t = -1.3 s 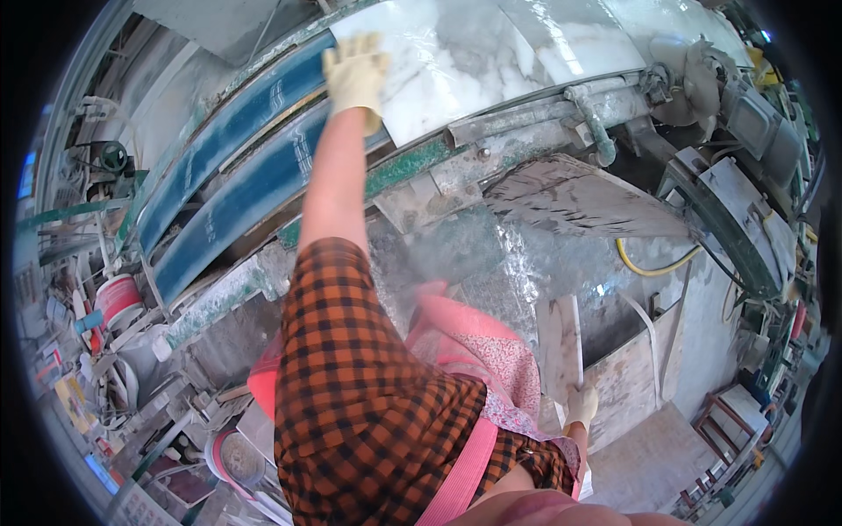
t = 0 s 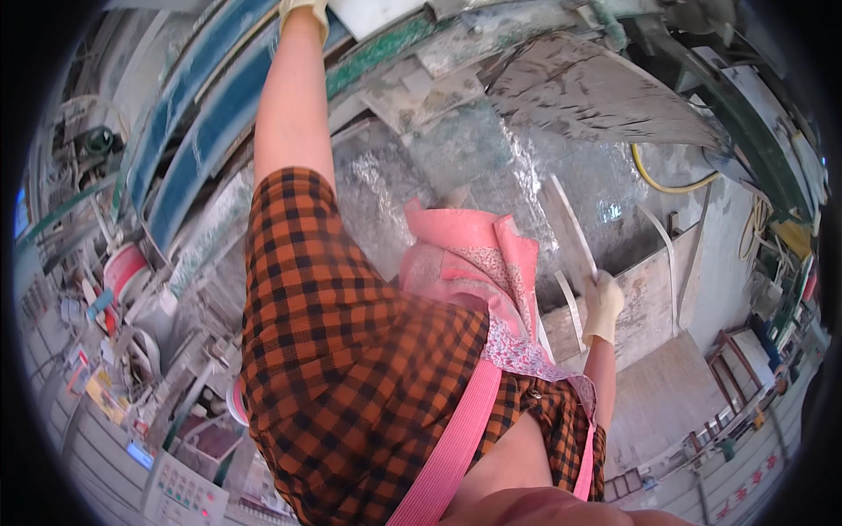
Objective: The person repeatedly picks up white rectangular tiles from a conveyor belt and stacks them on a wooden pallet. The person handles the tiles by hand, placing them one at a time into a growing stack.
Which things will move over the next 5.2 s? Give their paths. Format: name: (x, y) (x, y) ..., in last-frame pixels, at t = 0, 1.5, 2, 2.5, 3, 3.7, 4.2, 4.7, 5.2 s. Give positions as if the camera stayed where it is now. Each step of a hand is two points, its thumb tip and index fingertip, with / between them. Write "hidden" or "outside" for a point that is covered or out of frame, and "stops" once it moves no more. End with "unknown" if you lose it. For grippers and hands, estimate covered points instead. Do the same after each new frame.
pale marble tile: (568, 239) (426, 115) (441, 93) stops
white marble tile with grey veins: (375, 11) outside outside outside outside (647, 188) (595, 379) (558, 417) (579, 409)
left hand: outside outside/(316, 6) outside outside outside (667, 190)/(683, 191) (632, 351)/(651, 348) (565, 414)/(562, 408) (578, 415)/(580, 406)
right hand: (587, 275)/(593, 279) (484, 77)/(483, 71) (544, 140)/(557, 110) (585, 276)/(587, 272) (597, 257)/(588, 261) (687, 276)/(677, 235) (566, 412)/(574, 398) (523, 436)/(530, 427) (545, 427)/(550, 417)

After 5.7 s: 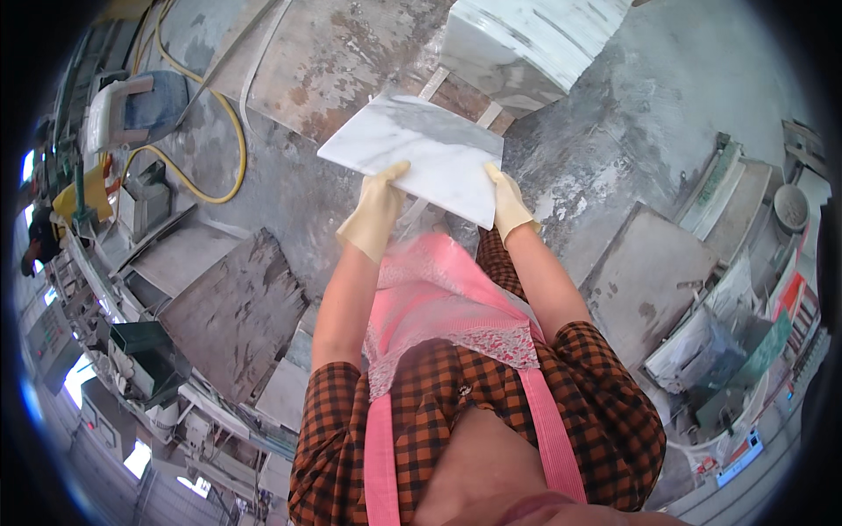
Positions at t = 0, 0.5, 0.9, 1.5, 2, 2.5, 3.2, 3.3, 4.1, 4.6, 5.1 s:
white marble tile with grey veins: (418, 154) (458, 105) (475, 86) (502, 54) (504, 58) (505, 56) (513, 61) stops
left hand: (406, 164)/(402, 147) (454, 99)/(449, 96) (482, 60)/(477, 70) (455, 17)/(437, 6) (456, 18)/(446, 16) (445, 13)/(430, 11) outside outside (459, 4)/outside (460, 6)/outside (437, 2)/outside
right hand: (488, 166)/(477, 167) (509, 139)/(501, 144) (534, 126)/(518, 128) (574, 88)/(555, 92) (566, 91)/(559, 102) (577, 83)/(575, 87) (581, 64)/(568, 81) (578, 64)/(569, 81) (580, 68)/(570, 82) stops

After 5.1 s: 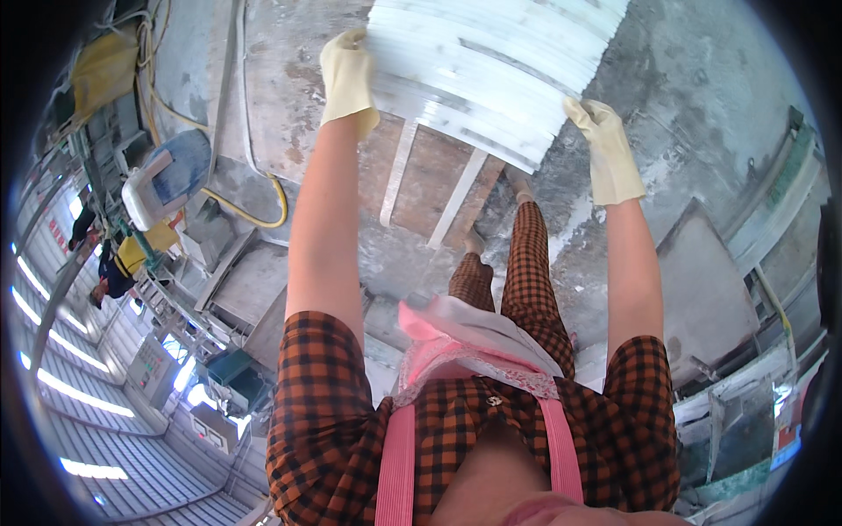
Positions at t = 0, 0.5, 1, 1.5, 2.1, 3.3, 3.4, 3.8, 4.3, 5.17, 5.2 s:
left hand: (352, 55)/(361, 36) (359, 43)/(366, 33) (358, 49)/(364, 32) (366, 56)/(373, 28) (387, 56)/(388, 37) (371, 55)/(363, 31) (370, 53)/(363, 29) (372, 49)/(372, 26) (377, 65)/(358, 41) (392, 64)/(371, 45) (391, 64)/(373, 44)
right hand: (565, 100)/(566, 107) (571, 102)/(570, 119) (559, 99)/(579, 114) (564, 99)/(574, 101) (574, 103)/(590, 102) (629, 81)/(611, 76) (635, 81)/(620, 75) (564, 100)/(580, 89) (556, 115)/(580, 97) (575, 128)/(582, 115) (577, 128)/(582, 115)

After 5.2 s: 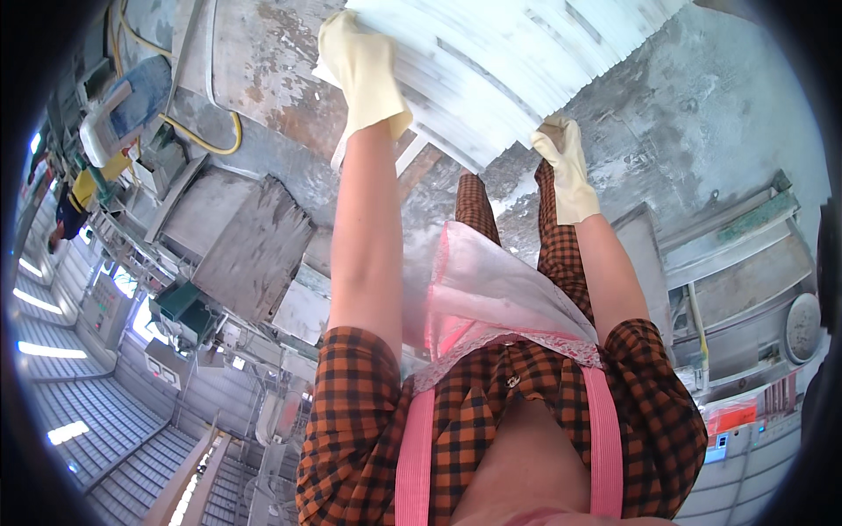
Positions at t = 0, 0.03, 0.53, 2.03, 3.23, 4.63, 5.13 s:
white marble tile with faint veins: hidden hidden hidden (445, 101) (488, 116) (459, 89) (452, 70)
left hand: (366, 37)/(348, 12) (364, 37)/(350, 13) (363, 26)/(360, 9) (371, 19)/(341, 15) (376, 28)/(370, 18) (338, 4)/(351, 3) (361, 25)/(350, 16)
right hand: (532, 137)/(547, 118) (534, 138)/(547, 119) (541, 136)/(546, 127) (505, 101)/(497, 106) (564, 159)/(557, 181) (541, 166)/(554, 156) (528, 140)/(544, 142)

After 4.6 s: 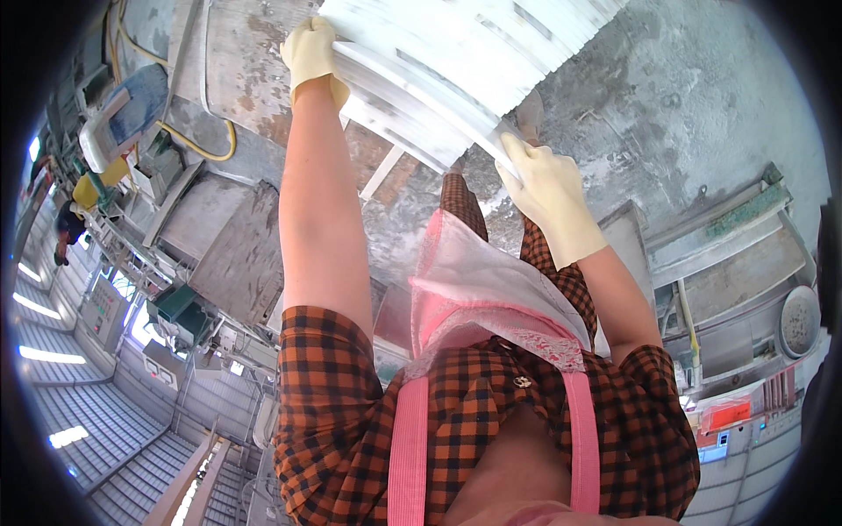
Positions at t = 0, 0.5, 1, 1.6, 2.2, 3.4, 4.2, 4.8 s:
white marble tile with faint veins: (424, 95) (412, 81) (455, 69) (527, 117) (557, 120) (647, 225) (654, 225) (599, 159)
left hand: (314, 20)/(328, 18) (334, 39)/(324, 31) (481, 147)/(497, 129) (413, 103)/(412, 78) (404, 69)/(401, 50) (398, 72)/(396, 56) (408, 69)/(403, 54) (369, 270)/(368, 268)
right hand: (503, 163)/(515, 153) (490, 139)/(508, 141) (509, 127)/(523, 121) (574, 232)/(604, 222) (595, 255)/(615, 239) (649, 298)/(659, 298) (656, 302)/(668, 298) (627, 224)/(642, 217)

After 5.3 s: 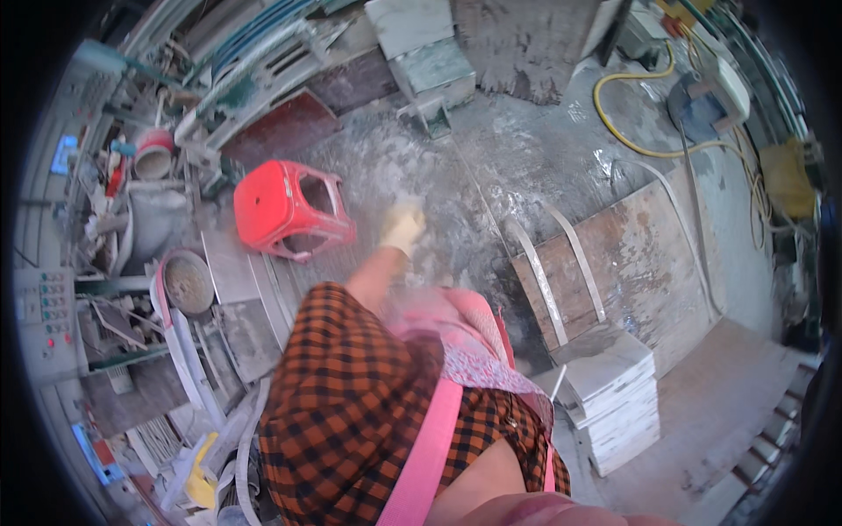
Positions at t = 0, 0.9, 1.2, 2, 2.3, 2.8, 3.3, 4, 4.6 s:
white marble tile with faint veins: (556, 388) (452, 62) (400, 37) (416, 14) stops
grey and white marble tile: hidden hidden (351, 4) (351, 4) (351, 4) (348, 10) (327, 2) outside (544, 282)
left hand: (420, 218)/(415, 212) (330, 106)/(331, 109) (314, 125)/(318, 132) (308, 69)/(310, 74) (301, 6)/(298, 6) (307, 5)/(298, 18) outside outside (510, 300)/(511, 304)
right hand: (527, 423)/(530, 427) (493, 59)/(500, 59) (435, 19)/(439, 17) (433, 3)/outside outside (463, 8)/(470, 15) outside/(327, 0) outside (503, 284)/(505, 297)

